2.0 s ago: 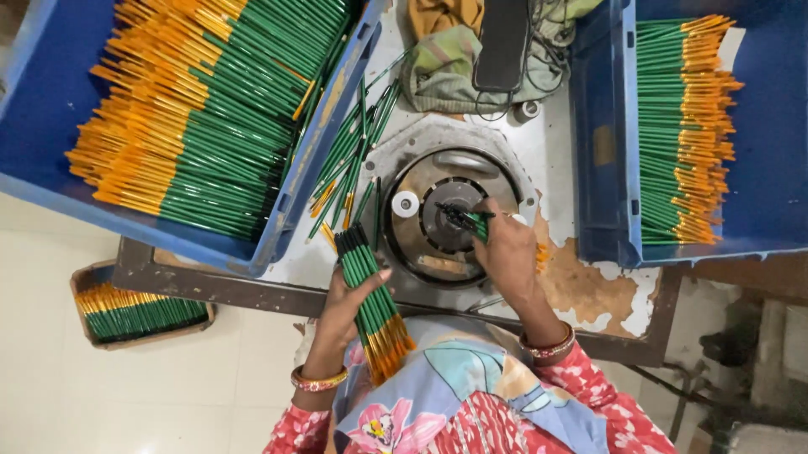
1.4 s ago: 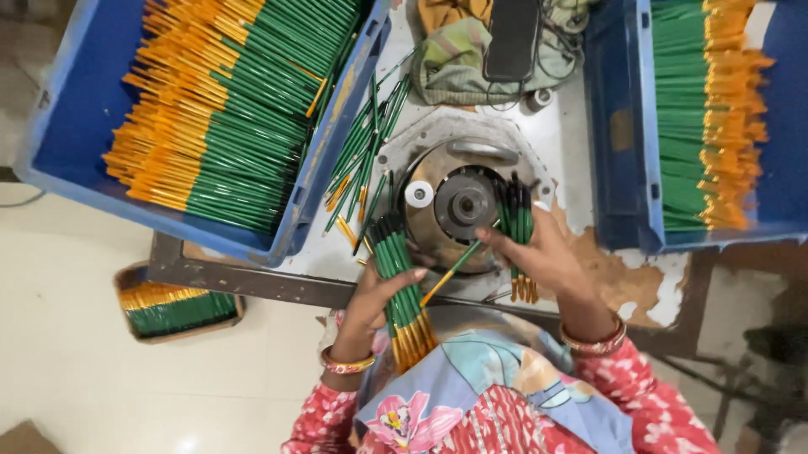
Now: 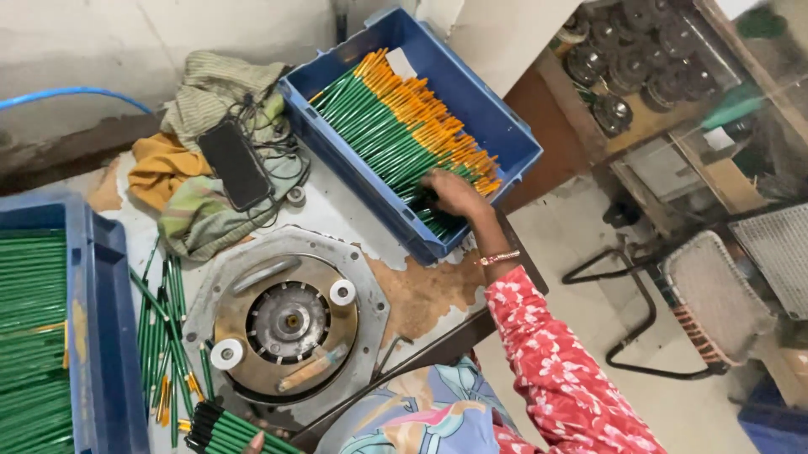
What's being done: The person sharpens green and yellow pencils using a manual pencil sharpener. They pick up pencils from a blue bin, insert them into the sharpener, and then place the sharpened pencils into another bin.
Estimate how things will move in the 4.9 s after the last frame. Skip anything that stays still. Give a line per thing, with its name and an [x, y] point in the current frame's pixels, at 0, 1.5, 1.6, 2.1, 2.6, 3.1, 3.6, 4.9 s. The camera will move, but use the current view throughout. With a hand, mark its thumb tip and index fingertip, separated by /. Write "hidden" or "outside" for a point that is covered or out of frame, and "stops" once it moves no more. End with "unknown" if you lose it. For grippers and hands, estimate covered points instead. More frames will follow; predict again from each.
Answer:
large bundle of green and yellow brushes: hidden outside outside outside outside outside outside [301, 443]
small bunch of green and yellow brushes: hidden [316, 310] [313, 311] [323, 379] [318, 326] [306, 320] [365, 295] [345, 344]
right hand: [442, 199]/[423, 182] [308, 316]/[314, 309] [304, 318]/[308, 312] [328, 374]/[327, 362] [317, 327]/[317, 314] [302, 327]/[300, 318] [352, 322]/[345, 315] [335, 362]/[337, 349]

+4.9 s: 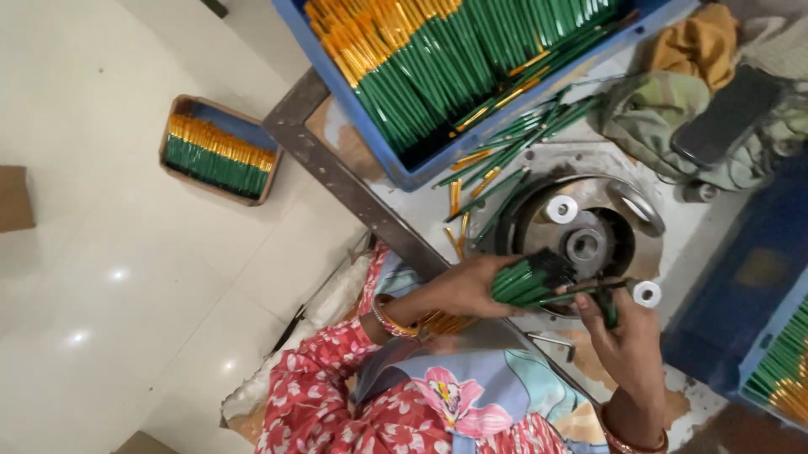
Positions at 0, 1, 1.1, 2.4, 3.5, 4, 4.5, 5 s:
large bundle of green and yellow brushes: [499, 290] [460, 266] [462, 273] [466, 270] [462, 266] [486, 279] [467, 267] [468, 271]
small bunch of green and yellow brushes: [603, 303] [597, 260] [625, 276] [610, 261] [594, 271] [548, 304] [601, 274] [596, 265]
left hand: [520, 310]/[534, 264] [481, 271]/[481, 258] [487, 282]/[487, 264] [484, 278]/[484, 262] [484, 261]/[480, 246] [501, 299]/[508, 277] [489, 265]/[489, 246] [489, 275]/[489, 261]
right hand: [580, 297]/[590, 294] [592, 264]/[603, 248] [602, 273]/[612, 260] [597, 263]/[605, 253] [580, 266]/[601, 254] [551, 300]/[560, 283] [579, 275]/[603, 249] [582, 267]/[600, 252]

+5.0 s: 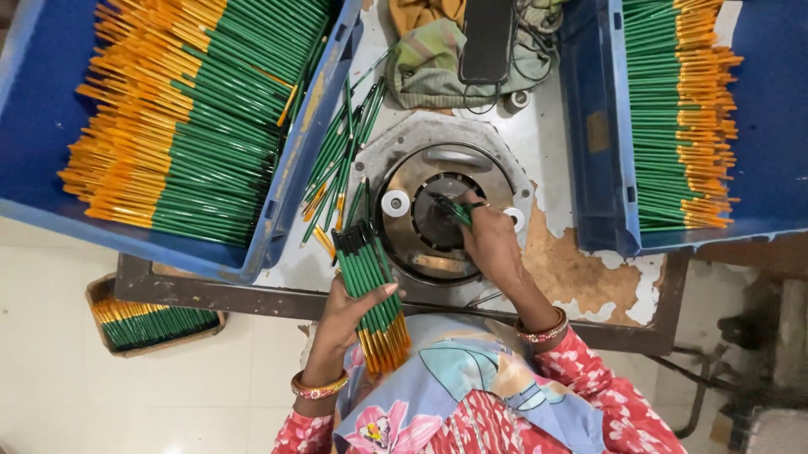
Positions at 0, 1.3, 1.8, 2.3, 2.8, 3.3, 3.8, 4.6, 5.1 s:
large bundle of green and yellow brushes: [371, 296] [369, 284] [370, 299] [399, 304] [373, 292] [374, 290] [390, 298] [371, 287] [378, 301]
small bunch of green and yellow brushes: [470, 218] [483, 226] [480, 221] [471, 275] [487, 228] [474, 223] [463, 275] [472, 218] [477, 269]
left hand: [390, 288]/[385, 275] [384, 267]/[379, 258] [389, 294]/[381, 271] [422, 309]/[417, 278] [384, 274]/[380, 258] [381, 273]/[376, 259] [414, 304]/[412, 283] [383, 274]/[375, 259] [403, 294]/[398, 272]
right hand: [462, 226]/[464, 207] [472, 229]/[465, 205] [461, 230]/[467, 210] [456, 269]/[458, 247] [487, 235]/[487, 203] [465, 229]/[470, 205] [444, 285]/[448, 266] [461, 228]/[465, 204] [460, 285]/[461, 263]

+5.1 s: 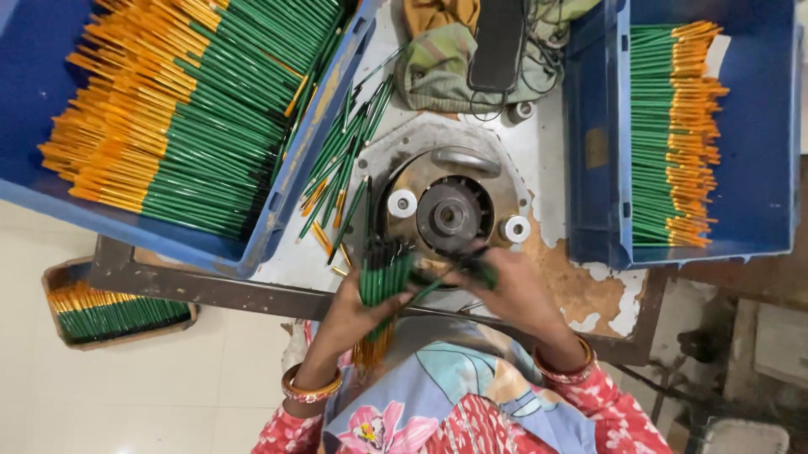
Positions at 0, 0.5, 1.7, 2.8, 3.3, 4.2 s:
large bundle of green and yellow brushes: [380, 296] [367, 287] [374, 291] [372, 282] [368, 282] [376, 289]
small bunch of green and yellow brushes: [481, 271] [491, 231] [489, 236] [567, 248] [486, 226] [535, 240]
left hand: [405, 291]/[401, 269] [383, 268]/[375, 256] [392, 273]/[388, 260] [392, 269]/[384, 254] [383, 266]/[373, 253] [390, 277]/[383, 256]
right hand: [462, 286]/[466, 264] [477, 237]/[477, 207] [481, 239]/[483, 208] [501, 244]/[506, 231] [472, 232]/[476, 207] [511, 222]/[523, 208]

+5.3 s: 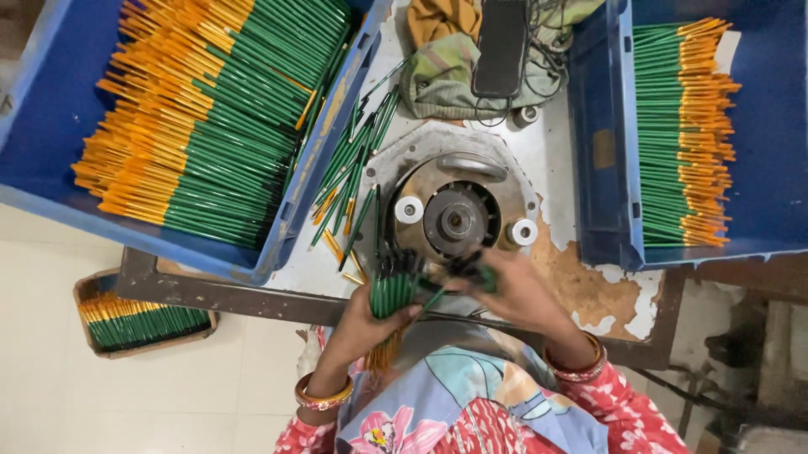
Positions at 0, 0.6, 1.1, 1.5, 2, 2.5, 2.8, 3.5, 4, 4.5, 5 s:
large bundle of green and yellow brushes: [390, 300] [370, 280] [360, 295] [280, 236] [128, 165] [197, 150] [208, 173] [135, 159] [145, 126] [183, 172] [256, 264]
small bunch of green and yellow brushes: [480, 275] [495, 240] [498, 227] [711, 196] [681, 201] hidden hidden hidden hidden hidden hidden
left hand: [413, 305]/[408, 287] [386, 274]/[376, 255] [376, 281]/[364, 264] [308, 267]/[304, 246] [157, 169]/[131, 122] [213, 145]/[251, 94] [258, 183]/[267, 161] [192, 158]/[197, 133] [195, 114]/[139, 80] [112, 131]/[120, 130] [177, 210]/[202, 178]
right hand: [464, 279]/[467, 257] [484, 245]/[487, 210] [480, 235]/[490, 208] [677, 199]/[696, 168] [667, 186]/[684, 185] [680, 198]/[686, 200] [680, 199]/[690, 200] [680, 197]/[686, 199] [677, 198]/[684, 203] [681, 195]/[690, 200] [465, 256]/[465, 234]

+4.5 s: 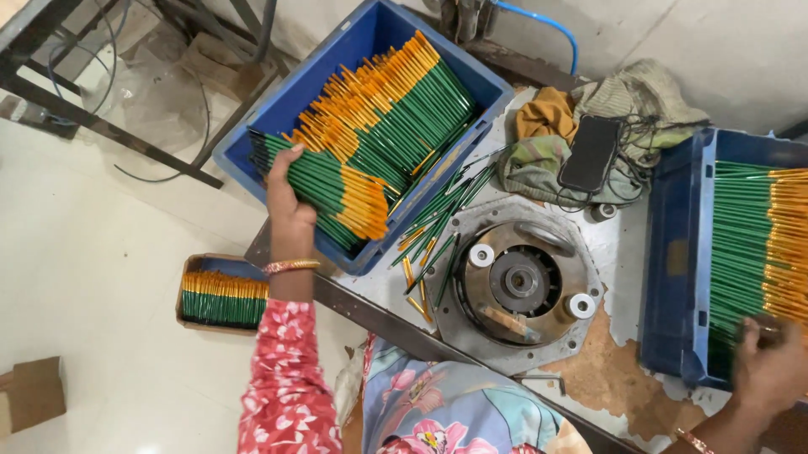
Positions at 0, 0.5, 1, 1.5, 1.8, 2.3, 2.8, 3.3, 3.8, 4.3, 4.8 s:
large bundle of green and yellow brushes: [321, 184] [350, 255] [403, 292] [428, 347] [415, 353] [425, 346] [419, 343] [415, 338] [434, 343] [415, 331] [416, 337]
green brush handle without a tip: hidden hidden hidden [460, 276] [489, 239] [495, 187] stops
a few green and yellow brushes: hidden hidden hidden hidden hidden [451, 315] [577, 304] [544, 286] [551, 315] [561, 301] [536, 294]
left hand: [294, 147]/[297, 148] [319, 201]/[339, 186] [389, 252]/[401, 228] [440, 339]/[444, 306] [431, 339]/[433, 310] [448, 338]/[446, 309] [426, 310]/[430, 301] [427, 307]/[427, 301] [452, 333]/[447, 305] [414, 287]/[422, 292] [432, 312]/[428, 301]
right hand: [749, 331]/[760, 339] [508, 300]/[513, 281] [431, 307]/[429, 283] [450, 255]/[445, 244] [516, 203]/[510, 199] [454, 324]/[466, 311] [586, 306]/[583, 301] [530, 286]/[537, 281] [528, 306]/[528, 298] [571, 298]/[578, 295] [530, 295]/[539, 289]

